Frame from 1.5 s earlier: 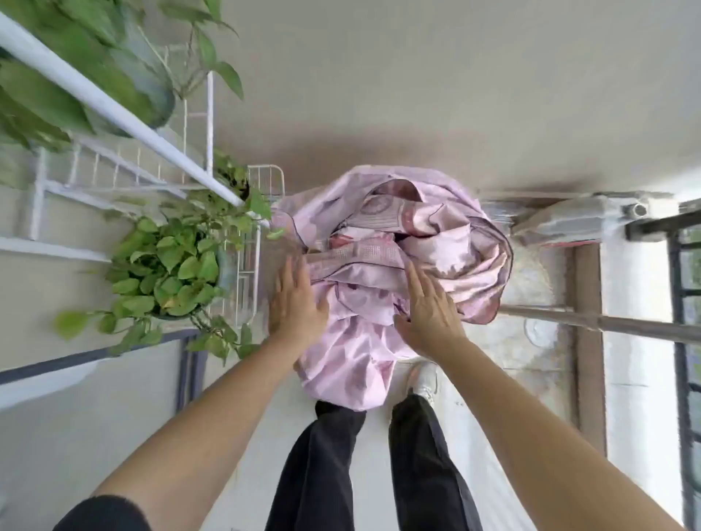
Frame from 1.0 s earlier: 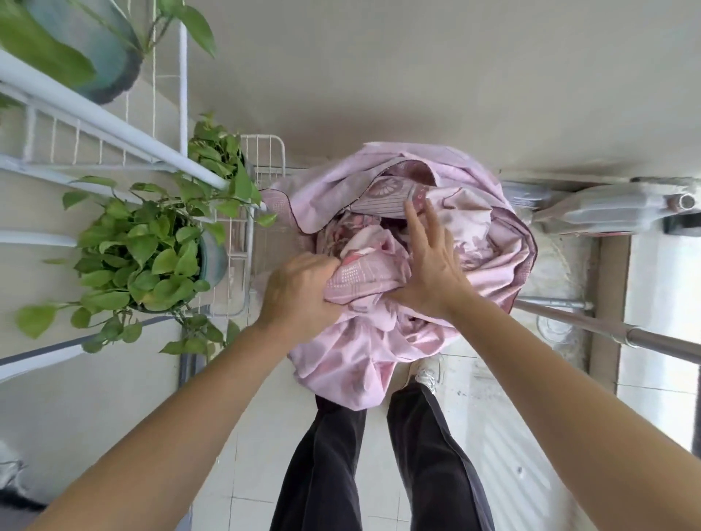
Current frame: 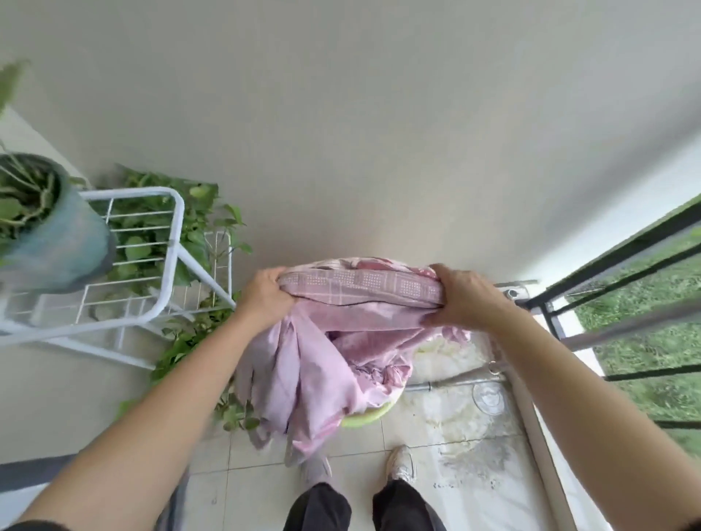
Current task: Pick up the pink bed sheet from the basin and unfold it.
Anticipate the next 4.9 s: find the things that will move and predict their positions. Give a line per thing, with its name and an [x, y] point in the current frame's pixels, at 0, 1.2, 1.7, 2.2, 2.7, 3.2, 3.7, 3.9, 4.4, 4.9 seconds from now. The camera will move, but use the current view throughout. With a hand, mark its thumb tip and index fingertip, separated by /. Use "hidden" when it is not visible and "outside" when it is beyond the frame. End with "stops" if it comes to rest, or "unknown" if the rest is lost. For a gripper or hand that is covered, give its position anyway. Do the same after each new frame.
pink patterned bed sheet: [340, 334] [346, 349] [340, 323] outside [601, 202] outside outside hidden [652, 405] [663, 414]
left hand: [294, 296]/[306, 284] [310, 388]/[309, 380] [323, 302]/[315, 292] unknown
right hand: [423, 322]/[425, 278] [372, 381]/[360, 367] [393, 290]/[394, 272] unknown

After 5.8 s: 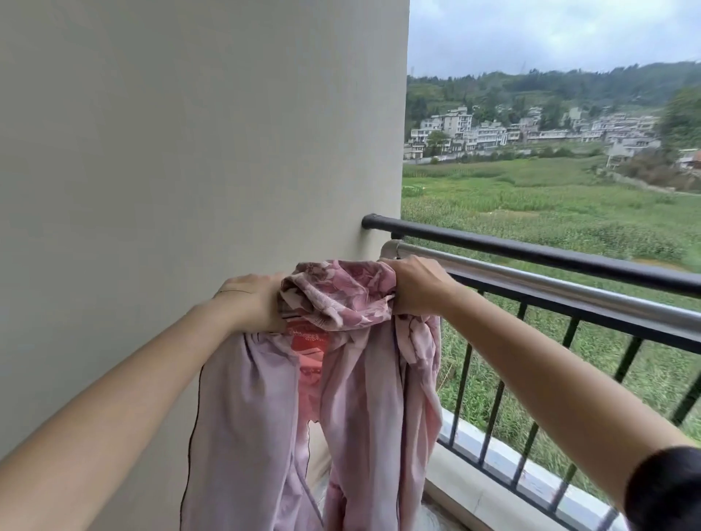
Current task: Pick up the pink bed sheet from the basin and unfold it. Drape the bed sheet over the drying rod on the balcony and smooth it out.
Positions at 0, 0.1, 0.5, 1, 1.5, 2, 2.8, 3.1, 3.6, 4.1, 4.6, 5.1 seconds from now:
pink patterned bed sheet: [334, 389] [336, 380] [331, 318] [335, 299] [365, 252] [423, 228] [526, 265] [583, 264] [571, 287] [548, 269] [535, 255] [504, 261]
left hand: [299, 324]/[295, 293] [296, 315]/[295, 288] [293, 248]/[279, 206] [315, 226]/[309, 182] [351, 174]/[337, 157] [435, 157]/[418, 133] [553, 182]/[535, 148] [637, 169]/[612, 143] [573, 203]/[556, 196] [556, 206]/[555, 190] [533, 202]/[552, 185] [505, 204]/[520, 187]
right hand: [374, 304]/[381, 288] [375, 283]/[382, 269] [384, 231]/[371, 170] [384, 234]/[368, 204] [397, 187]/[390, 153] [471, 156]/[463, 130] [648, 156]/[621, 116] outside [690, 205]/[674, 185] [646, 196]/[651, 194] [667, 183]/[680, 200] outside

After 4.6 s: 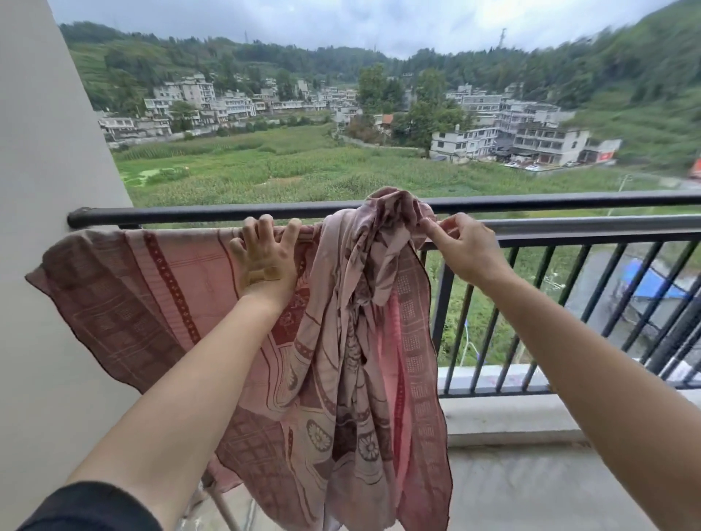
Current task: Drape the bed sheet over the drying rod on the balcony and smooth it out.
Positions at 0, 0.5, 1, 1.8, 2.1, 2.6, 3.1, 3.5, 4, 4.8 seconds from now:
pink patterned bed sheet: [301, 350] [253, 420] [200, 465] [115, 447] [88, 484] [9, 469] [64, 435] [166, 445] [148, 447] [149, 426]
left hand: [273, 255]/[291, 224] [225, 289]/[240, 252] [359, 316]/[319, 256] [73, 255]/[95, 265] [48, 226]/[54, 239] [53, 220]/[69, 247] [43, 199]/[67, 221] [109, 223]/[126, 242] [142, 251]/[147, 258] [78, 237]/[93, 235]
right hand: [421, 217]/[434, 233] [516, 247]/[499, 267] [405, 270]/[378, 254] [363, 243]/[347, 274] [353, 254]/[355, 308] [155, 288]/[196, 312] [383, 202]/[388, 209] [529, 278]/[560, 287] [232, 281]/[258, 249] [195, 268]/[219, 240]

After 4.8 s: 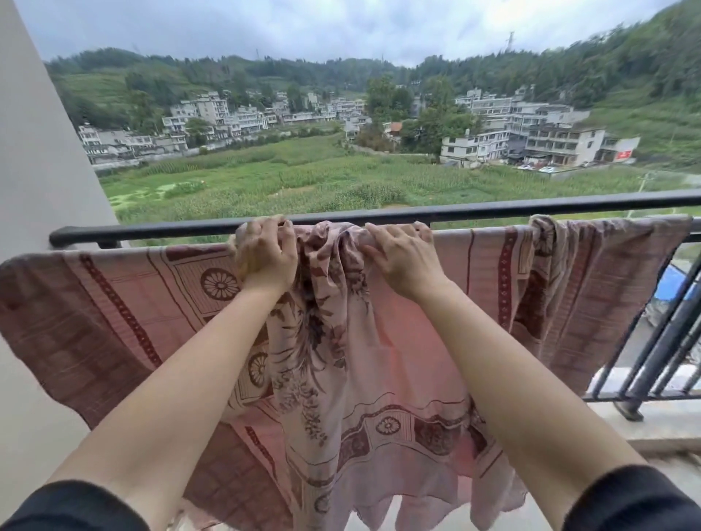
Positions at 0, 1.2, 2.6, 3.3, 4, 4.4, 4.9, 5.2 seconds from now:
pink patterned bed sheet: [334, 361] [386, 351] [251, 340] [294, 333] [286, 327] [291, 324] [348, 334] [371, 342]
left hand: [285, 224]/[281, 224] [405, 232]/[400, 224] outside [102, 243]/[91, 257] [10, 239]/[29, 246] [71, 230]/[80, 241] [176, 212]/[179, 238] [315, 226]/[311, 216]
right hand: [366, 245]/[371, 226] [512, 217]/[511, 201] [197, 213]/[212, 227] [228, 199]/[248, 223] [198, 213]/[224, 215] [223, 212]/[263, 239] [294, 220]/[313, 218] [413, 222]/[427, 213]

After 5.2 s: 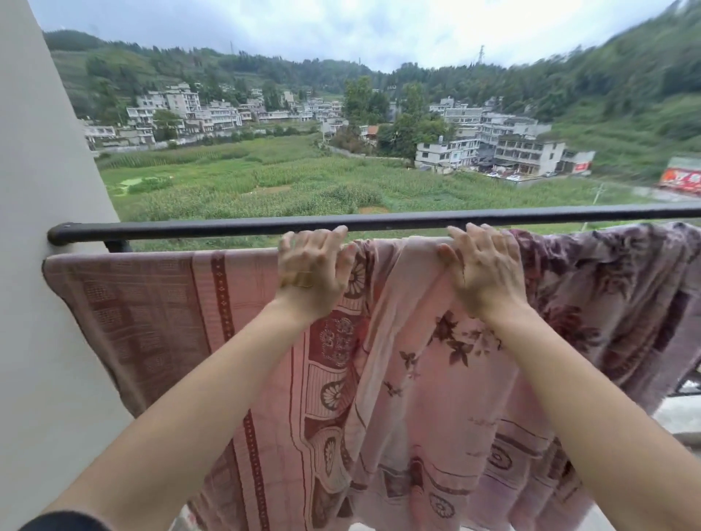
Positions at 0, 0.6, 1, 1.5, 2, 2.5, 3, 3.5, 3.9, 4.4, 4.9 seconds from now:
pink patterned bed sheet: [405, 367] [401, 397] [372, 395] [339, 397] [305, 393] [314, 405] [420, 347] [416, 340] [442, 316] [483, 308] [548, 370]
left hand: [350, 246]/[340, 234] [268, 265]/[245, 264] [194, 321]/[206, 263] [147, 316]/[120, 280] [28, 355]/[49, 364] [60, 308]/[26, 292] [412, 233]/[398, 213] [519, 223]/[504, 202] [578, 184]/[550, 189] [640, 157]/[616, 173] outside/[676, 198]
right hand: [448, 243]/[456, 232] [523, 267]/[531, 245] [355, 298]/[364, 256] [309, 305]/[319, 247] [222, 297]/[235, 252] [233, 294]/[259, 245] [513, 240]/[532, 214] [636, 248]/[665, 242] [635, 209]/[619, 223] [675, 188]/outside outside

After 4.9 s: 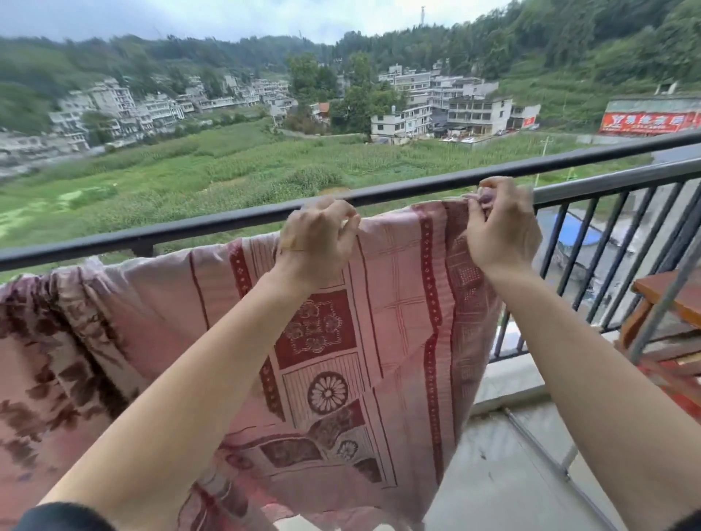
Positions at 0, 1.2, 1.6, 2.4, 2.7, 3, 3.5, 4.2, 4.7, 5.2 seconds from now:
pink patterned bed sheet: [246, 378] outside outside outside outside outside outside outside outside [105, 438]
left hand: [354, 216]/[351, 218] [63, 302]/[99, 300] outside outside outside outside [9, 323]/[19, 261] [315, 229]/[329, 213] [170, 242]/[182, 268] [280, 237]/[276, 264]
right hand: [478, 196]/[488, 188] [337, 278]/[363, 259] outside outside outside outside [255, 283]/[334, 245] [544, 185]/[588, 168] [309, 213]/[325, 243] [386, 205]/[395, 238]

